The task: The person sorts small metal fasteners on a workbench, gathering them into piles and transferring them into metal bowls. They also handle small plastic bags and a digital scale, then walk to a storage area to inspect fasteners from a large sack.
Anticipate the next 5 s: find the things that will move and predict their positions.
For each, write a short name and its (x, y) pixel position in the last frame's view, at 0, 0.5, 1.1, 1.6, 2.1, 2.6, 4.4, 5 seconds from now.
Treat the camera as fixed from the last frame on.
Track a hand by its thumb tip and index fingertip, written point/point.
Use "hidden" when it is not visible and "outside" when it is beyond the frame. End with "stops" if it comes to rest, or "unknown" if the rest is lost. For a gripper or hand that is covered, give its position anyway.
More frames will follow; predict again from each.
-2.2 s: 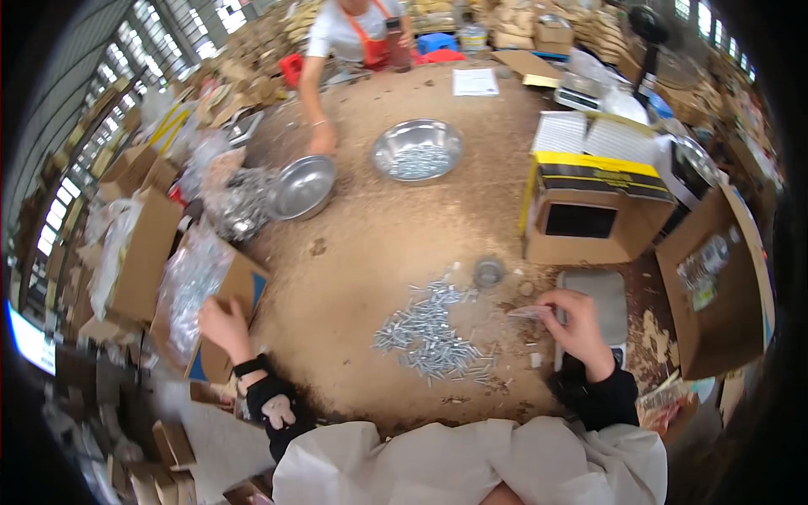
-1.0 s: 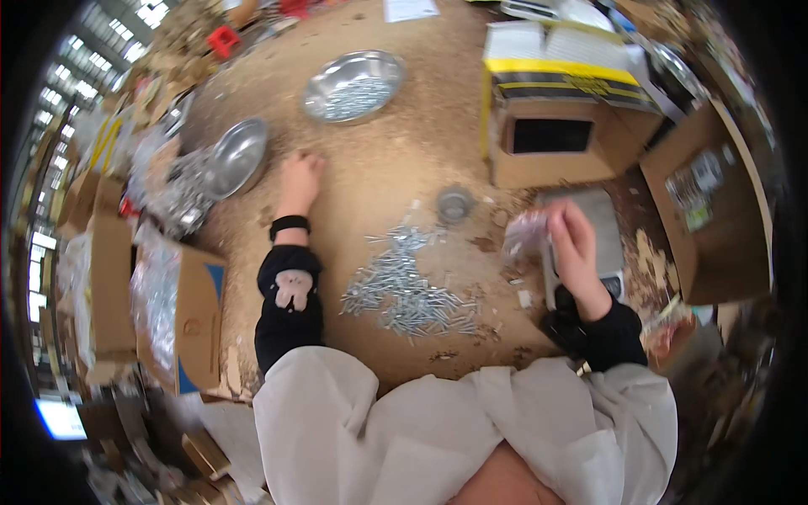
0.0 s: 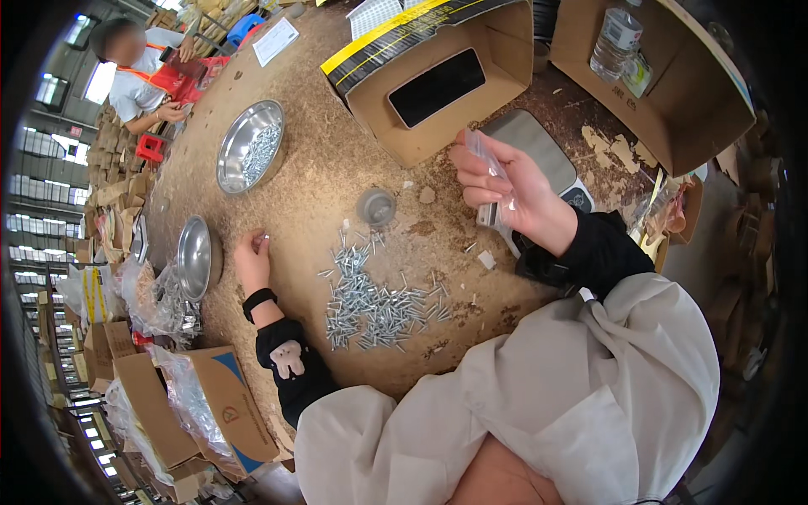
small clear zip bag with metal parts: (490, 179) (483, 196) (452, 298) (431, 300) (453, 309) (448, 214) (302, 184) (302, 184)
left hand: (264, 241)/(261, 232) (256, 229)/(251, 221) (410, 317)/(398, 295) (378, 326)/(356, 305) (411, 342)/(397, 318) (302, 340)/(291, 327) (278, 235)/(266, 234) (286, 301)/(278, 300)
right hand: (477, 136)/(471, 142) (476, 133)/(468, 141) (406, 229)/(413, 298) (511, 377)/(347, 304) (413, 330)/(385, 314) (443, 228)/(430, 220) (463, 225)/(427, 202) (467, 237)/(421, 194)

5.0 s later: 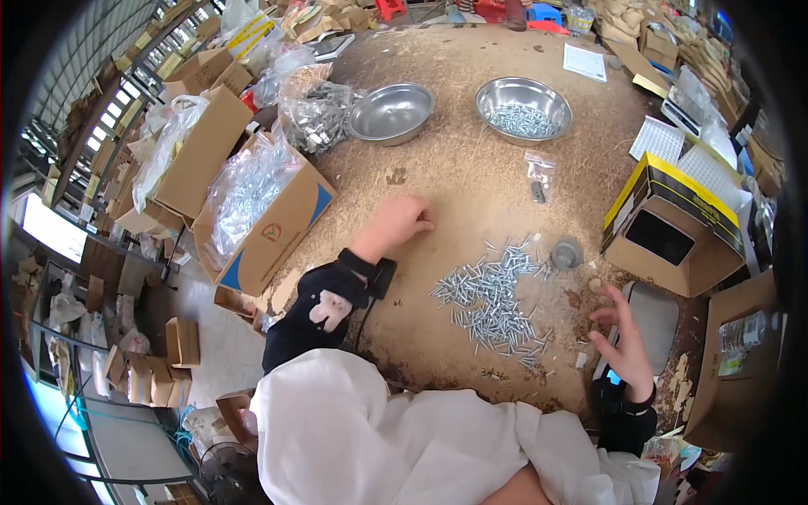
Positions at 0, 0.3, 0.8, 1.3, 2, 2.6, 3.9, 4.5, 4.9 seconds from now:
small gray cup: (566, 254) (566, 254) (566, 254) (578, 266) (544, 271) (513, 275) (548, 233) (471, 266) (554, 312)
pile of silver screws: (495, 300) (495, 300) (495, 300) (504, 305) (499, 309) (502, 309) (496, 311) (498, 324) (508, 322)
left hand: (428, 220)/(423, 212) (317, 90)/(308, 78) (404, 220)/(413, 187) (467, 303)/(484, 259) (491, 294)/(493, 262) (505, 284)/(518, 249) (436, 302)/(435, 260) (469, 283)/(472, 245) (484, 349)/(511, 287)
right hand: (596, 337)/(609, 285) (602, 332)/(620, 279) (587, 311)/(592, 258) (576, 277)/(587, 243) (514, 289)/(500, 250) (500, 302)/(498, 253) (555, 248)/(541, 215) (494, 291)/(478, 280) (554, 335)/(556, 294)

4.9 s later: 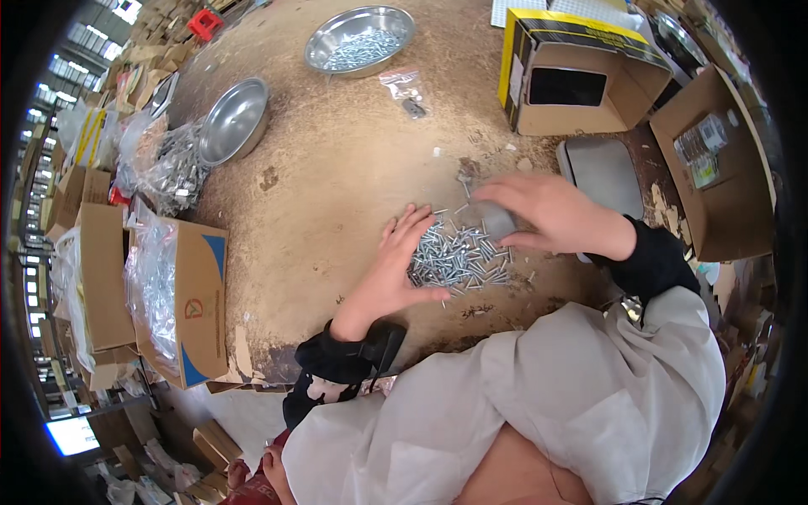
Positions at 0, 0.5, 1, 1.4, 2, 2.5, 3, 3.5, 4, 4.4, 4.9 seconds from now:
small gray cup: (495, 220) (514, 260) (446, 247) (456, 244) (460, 174) (379, 34) (401, 78) (604, 178) (566, 180) (542, 191) (539, 193)
pile of silver screws: (454, 256) (451, 256) (428, 256) (450, 261) (425, 253) (425, 253) (425, 253) (425, 253) (425, 253) (429, 243) (432, 249)
left hand: (449, 296)/(437, 219) (421, 298)/(410, 223) (417, 266)/(424, 232) (438, 254)/(446, 219) (407, 242)/(406, 220) (411, 244)/(410, 230) (328, 203)/(319, 194) (248, 136)/(240, 131) (347, 217)/(317, 181) (442, 268)/(412, 195) (446, 294)/(438, 210)
right hand: (511, 242)/(486, 201) (521, 284)/(510, 238) (452, 273)/(436, 225) (454, 270)/(441, 211) (463, 212)/(447, 144) (360, 32)/(386, 20) (382, 93)/(395, 66) (632, 174)/(594, 151) (575, 195)/(563, 150) (539, 223)/(538, 160) (537, 227)/(533, 164)

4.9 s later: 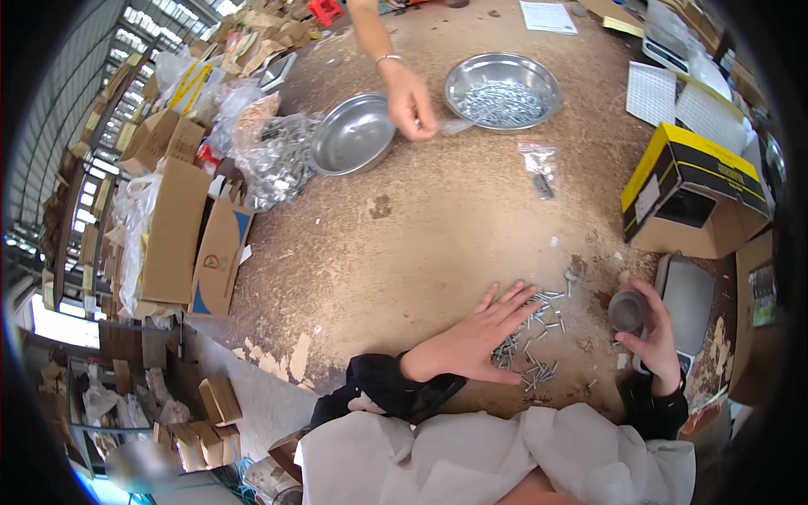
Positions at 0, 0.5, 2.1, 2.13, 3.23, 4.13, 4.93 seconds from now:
small gray cup: (629, 311) (622, 315) (614, 323) (615, 323) (624, 325) (574, 346) (586, 388)
pile of silver screws: (524, 338) hidden (521, 339) (521, 339) (534, 353) (525, 343) (525, 343)
right hand: (616, 342)/(633, 281) (614, 346)/(624, 289) (607, 350)/(612, 297) (607, 350)/(613, 297) (616, 342)/(642, 292) (574, 372)/(593, 313) (571, 407)/(609, 368)

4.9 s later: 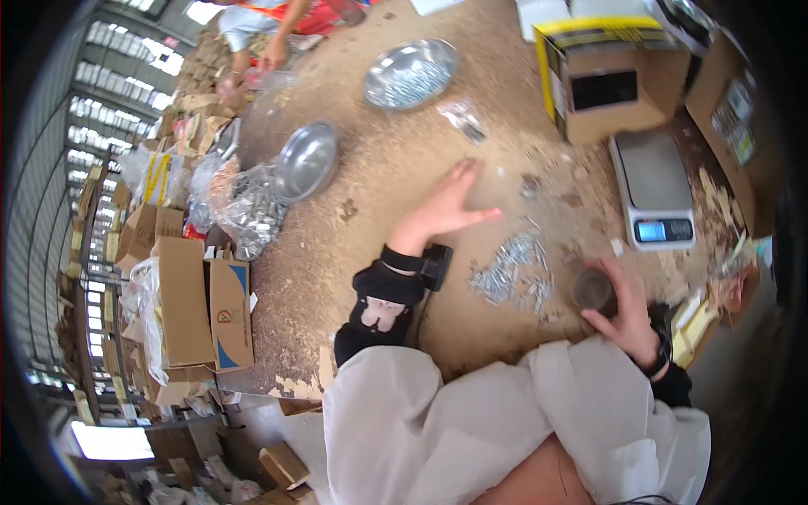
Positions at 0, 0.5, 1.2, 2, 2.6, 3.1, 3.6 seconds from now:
small gray cup: (593, 289) (604, 292) (504, 265) (470, 117) (404, 50) (544, 197) (576, 221)
pile of silver screws: (514, 269) (514, 269) (511, 282) (513, 288) stops
left hand: (491, 211)/(477, 164) (496, 327)/(489, 239) (504, 272)/(495, 251) (449, 251)/(449, 238) (446, 240)/(441, 231) (460, 245)/(454, 232) (468, 119)/(459, 120)
right hand: (589, 315)/(604, 258) (602, 308)/(604, 255) (516, 283)/(495, 234) (461, 136)/(457, 87) (423, 53)/(402, 46) (555, 219)/(524, 182) (586, 246)/(567, 189)

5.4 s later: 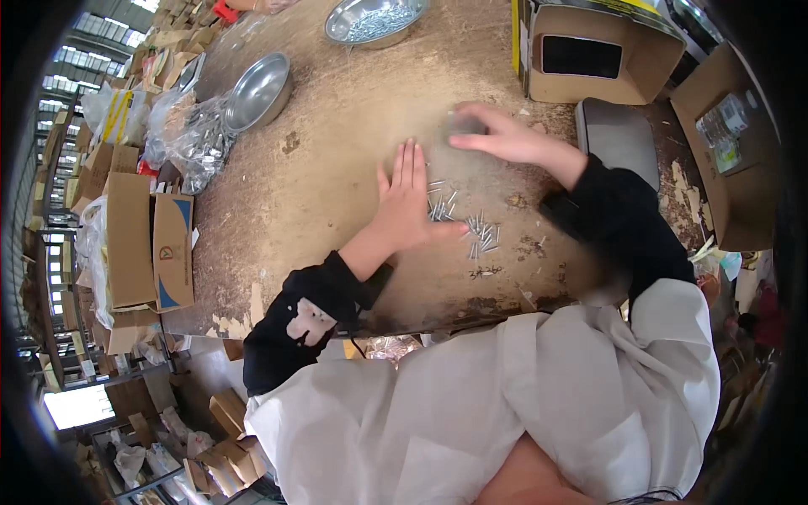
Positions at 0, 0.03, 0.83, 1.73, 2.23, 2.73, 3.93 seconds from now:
small gray cup: (465, 128) (458, 128) hidden (478, 219) (495, 175) (402, 14) (458, 235)
pile of silver screws: (457, 218) (458, 218) (463, 234) (467, 227) (458, 238) (458, 238) (462, 255)
left hand: (462, 231)/(414, 149) (464, 227)/(417, 145) (443, 285)/(424, 212) (479, 223)/(478, 207) (403, 182)/(402, 170) (401, 184)/(401, 177) (481, 291)/(449, 248)
right hand: (461, 148)/(461, 121) (450, 143)/(450, 117) (534, 274)/(524, 222) (469, 247)/(460, 210) (497, 209)/(475, 158) (384, 23)/(402, 6) (480, 234)/(437, 217)

